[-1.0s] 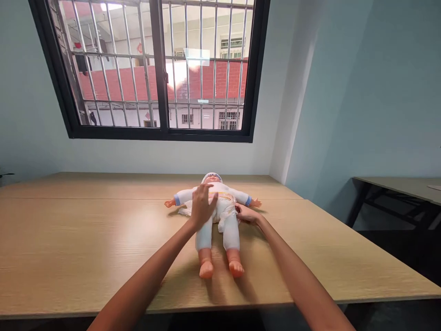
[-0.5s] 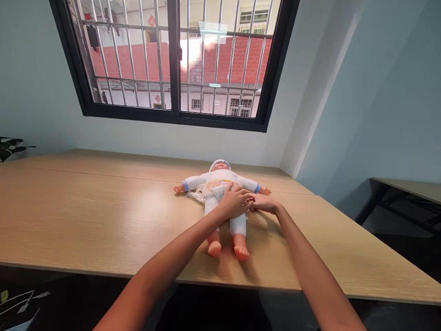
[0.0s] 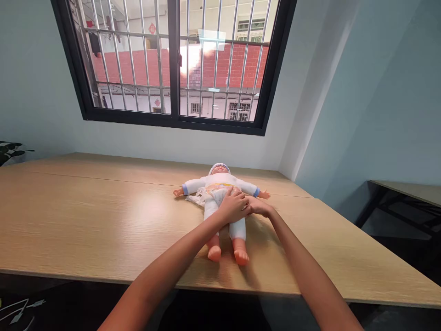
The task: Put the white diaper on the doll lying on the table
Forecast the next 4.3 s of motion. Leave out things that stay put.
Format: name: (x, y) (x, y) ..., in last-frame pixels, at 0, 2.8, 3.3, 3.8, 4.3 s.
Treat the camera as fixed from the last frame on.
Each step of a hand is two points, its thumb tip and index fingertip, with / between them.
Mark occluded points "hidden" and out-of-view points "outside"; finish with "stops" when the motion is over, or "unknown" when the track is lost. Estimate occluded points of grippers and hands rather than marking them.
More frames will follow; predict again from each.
right hand: (244, 213)/(235, 206) (246, 201)/(242, 193) (246, 200)/(245, 193) (245, 196)/(245, 189) (244, 195)/(244, 190)

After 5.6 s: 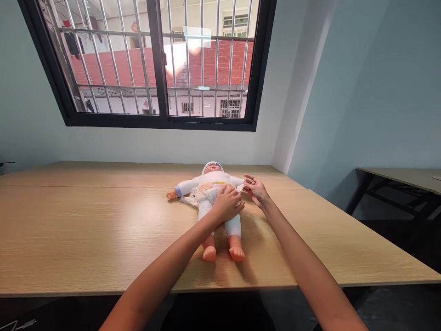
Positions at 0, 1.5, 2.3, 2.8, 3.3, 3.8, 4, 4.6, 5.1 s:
left hand: (243, 202)/(240, 209) (250, 210)/(249, 201) (251, 212)/(245, 209) (250, 212)/(249, 201) (251, 212)/(249, 204) (250, 212)/(248, 207) (250, 211)/(248, 207) (250, 213)/(247, 210) (251, 212)/(246, 211)
right hand: (243, 183)/(245, 177) (232, 186)/(232, 180) (238, 177)/(236, 181) (241, 174)/(233, 179) stops

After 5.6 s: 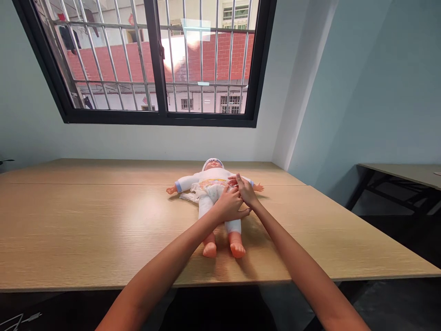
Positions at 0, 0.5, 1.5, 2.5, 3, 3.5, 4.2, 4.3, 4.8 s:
left hand: (250, 209)/(247, 205) (250, 210)/(248, 206) (250, 210)/(245, 209) (249, 209)/(246, 207) (249, 210)/(246, 208) (248, 211)/(248, 204) (247, 211)/(248, 206) (247, 211)/(248, 206) (198, 181)/(199, 184)
right hand: (237, 173)/(228, 181) (235, 175)/(229, 179) (237, 175)/(228, 179) (234, 176)/(225, 180) (234, 176)/(226, 179) (234, 177)/(230, 178) (234, 178)/(233, 177) (236, 177)/(234, 177) (241, 178)/(238, 183)

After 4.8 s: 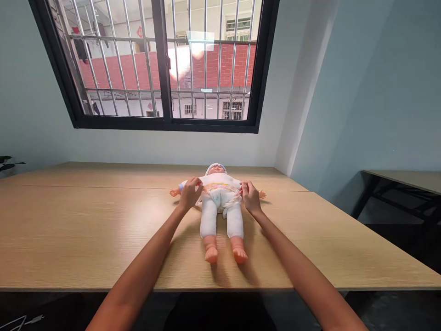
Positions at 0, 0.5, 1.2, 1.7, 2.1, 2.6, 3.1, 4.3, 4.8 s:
left hand: (201, 185)/(202, 188) (195, 204)/(192, 202) (192, 194)/(187, 192) (197, 189)/(192, 188) (193, 191)/(186, 189) stops

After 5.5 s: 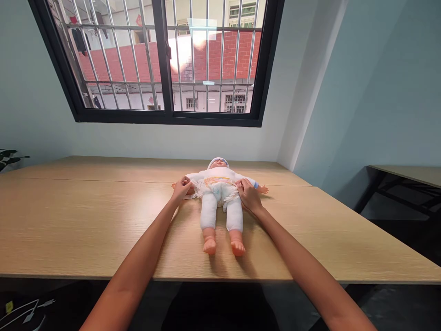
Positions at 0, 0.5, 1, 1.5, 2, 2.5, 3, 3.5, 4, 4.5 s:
left hand: (194, 186)/(190, 185) (193, 187)/(189, 186) (195, 186)/(190, 186) (194, 187)/(190, 185) (195, 187)/(190, 186) (194, 186)/(188, 187) (198, 184)/(196, 183) (195, 182)/(191, 182) (190, 178)/(185, 177) (204, 193)/(201, 194)

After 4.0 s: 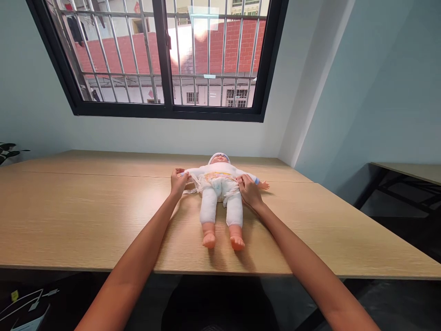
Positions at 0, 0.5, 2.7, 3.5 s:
white diaper: (218, 184) (219, 184) (220, 184) (227, 183)
left hand: (190, 173)/(185, 172) (204, 188)/(201, 189) unknown
right hand: (240, 178)/(238, 184) (240, 179)/(238, 184) (239, 179)/(238, 184) (196, 191)/(200, 191)

